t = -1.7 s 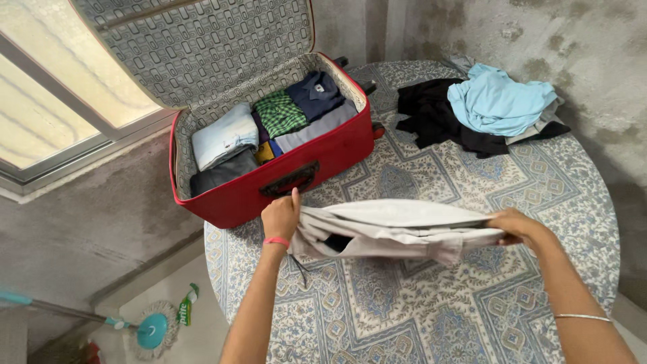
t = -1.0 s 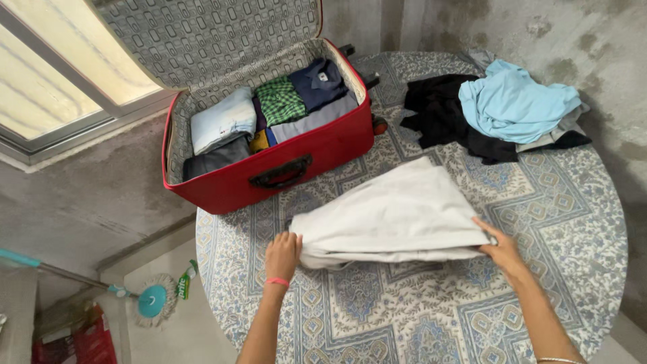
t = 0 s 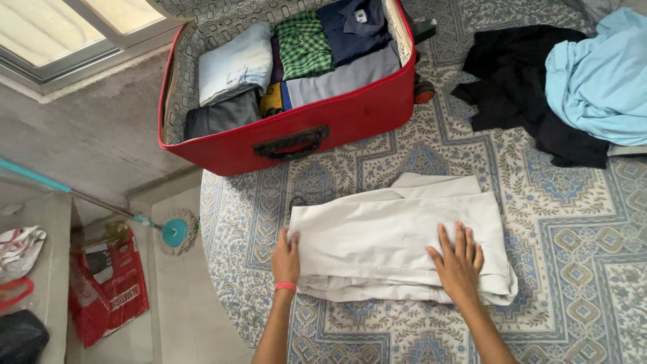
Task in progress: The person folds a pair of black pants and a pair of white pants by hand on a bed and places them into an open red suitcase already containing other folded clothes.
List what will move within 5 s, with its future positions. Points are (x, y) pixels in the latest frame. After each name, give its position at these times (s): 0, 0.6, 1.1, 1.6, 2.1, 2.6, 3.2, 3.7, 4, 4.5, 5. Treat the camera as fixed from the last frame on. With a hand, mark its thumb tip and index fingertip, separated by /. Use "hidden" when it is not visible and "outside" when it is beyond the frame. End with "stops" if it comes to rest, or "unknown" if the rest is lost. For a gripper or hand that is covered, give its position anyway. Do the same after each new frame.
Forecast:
white pants: (396, 241) (407, 243) (408, 246) (409, 248) (408, 244) (470, 228) (498, 235) (499, 247) (490, 248) (463, 240) (393, 242)
left hand: (295, 235)/(289, 230) (311, 242)/(293, 230) (317, 255)/(287, 248) (326, 245)/(321, 241) (300, 263)/(288, 248) (559, 263)/(557, 231) (404, 293)/(405, 268) (388, 289)/(391, 280) (362, 294)/(357, 290) (300, 247)/(305, 237) (209, 272)/(216, 257)
right hand: (429, 251)/(441, 227) (349, 288)/(359, 243) (319, 271)/(329, 242) (341, 259)/(337, 237) (382, 224)/(379, 220) outside (525, 278)/(520, 260) (549, 299)/(540, 290) (492, 296)/(486, 278) (423, 291)/(416, 267) (310, 286)/(318, 270)

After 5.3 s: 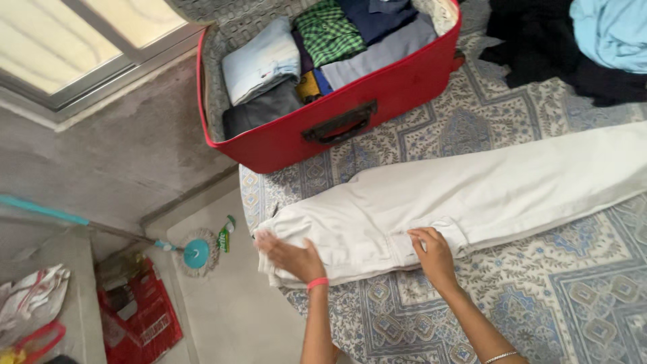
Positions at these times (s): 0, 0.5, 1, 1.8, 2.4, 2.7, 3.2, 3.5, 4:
white pants: (455, 202) (450, 205) (457, 200) (490, 194) (403, 213) (401, 213) (399, 217) (394, 215) (390, 216)
left hand: (305, 238)/(265, 235) (475, 243)/(488, 224) (491, 239)/(501, 213) (546, 228)/(552, 202) (325, 219)/(335, 218) (348, 234)/(336, 222) (345, 224)/(348, 220) (311, 213)/(312, 207) (351, 225)/(345, 205)
right hand: (413, 238)/(410, 231) (566, 212)/(576, 208) (618, 171)/(623, 176) outside (391, 251)/(379, 245) (382, 248)/(376, 231) (365, 262)/(362, 239) (361, 240)/(361, 218) (386, 221)/(391, 201)

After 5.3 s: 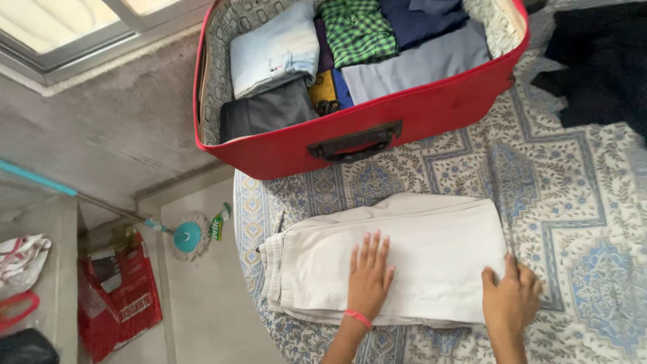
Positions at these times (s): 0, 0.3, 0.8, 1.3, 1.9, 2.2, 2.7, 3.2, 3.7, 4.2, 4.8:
white pants: (389, 261) (382, 263) (378, 263) (349, 266) (344, 261) (341, 263) (347, 258) (342, 260) (318, 260) (306, 259) (391, 257)
left hand: (393, 264)/(385, 236) (419, 287)/(412, 258) (405, 289)/(406, 270) (368, 257)/(385, 254) (362, 269)/(357, 264) (370, 270)/(361, 245) (384, 253)/(372, 228) (369, 268)/(370, 258) (314, 262)/(332, 260) (284, 260)/(268, 255) (363, 268)/(351, 262)
right hand: (485, 266)/(510, 253) (481, 279)/(489, 269) (466, 277)/(493, 257) (367, 285)/(377, 259) (382, 287)/(393, 262) (381, 292)/(388, 265) (405, 272)/(414, 265) (388, 283)/(412, 260) (319, 297)/(333, 265) (322, 279)/(344, 259) (418, 260)/(424, 248)

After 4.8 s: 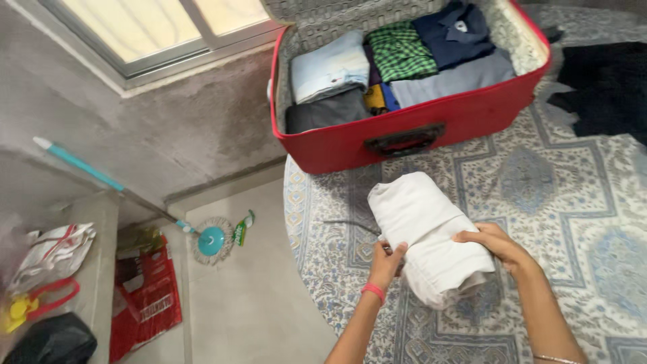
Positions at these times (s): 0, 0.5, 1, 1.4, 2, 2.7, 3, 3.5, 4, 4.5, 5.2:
white pants: (430, 238) (431, 238) (433, 241) (433, 241) (435, 239) (419, 244) (416, 245) (428, 240) (429, 244) (424, 250) (437, 254)
left hand: (404, 246)/(390, 244) (449, 188)/(439, 176) (435, 182)/(428, 182) (432, 180)/(422, 177) (409, 189)/(402, 184) (465, 205)/(459, 203) (457, 208)/(430, 208) (440, 187)/(442, 176) (409, 238)/(393, 216) (395, 252)/(393, 247) (398, 246)/(414, 241)
right hand: (457, 237)/(458, 231) (448, 262)/(468, 238) (478, 244)/(484, 244) (483, 255)/(492, 254) (409, 279)/(414, 241) (462, 247)/(462, 252) (459, 246)/(459, 261) (462, 246)/(479, 235) (444, 256)/(456, 235) (442, 266)/(454, 258) (508, 256)/(472, 254)

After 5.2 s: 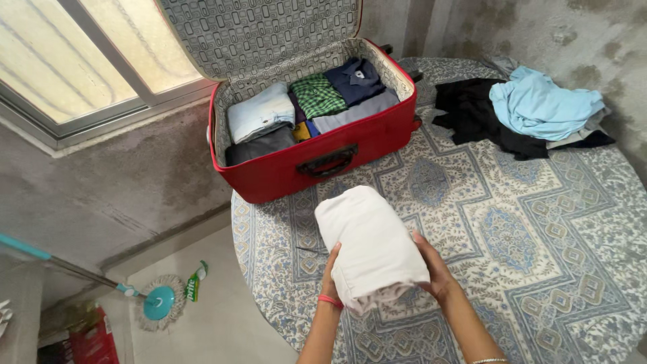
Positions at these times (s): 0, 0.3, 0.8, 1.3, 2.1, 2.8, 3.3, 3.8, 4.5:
white pants: (370, 248) (375, 230) (390, 246) (416, 239) (403, 213) (355, 95) (328, 104) (330, 126) (323, 116)
left hand: (338, 246)/(354, 244) (358, 241)/(357, 235) (379, 260)/(369, 249) (369, 251)/(365, 246) (384, 220)/(379, 212) (337, 94)/(339, 94) (307, 99)/(311, 107) (305, 123)/(306, 134) (322, 116)/(315, 105)
right hand: (417, 235)/(397, 244) (438, 259)/(411, 249) (427, 276)/(419, 271) (453, 274)/(435, 269) (438, 241)/(427, 240) (385, 112)/(384, 110) (332, 118)/(334, 117) (323, 132)/(341, 135) (324, 122)/(323, 107)

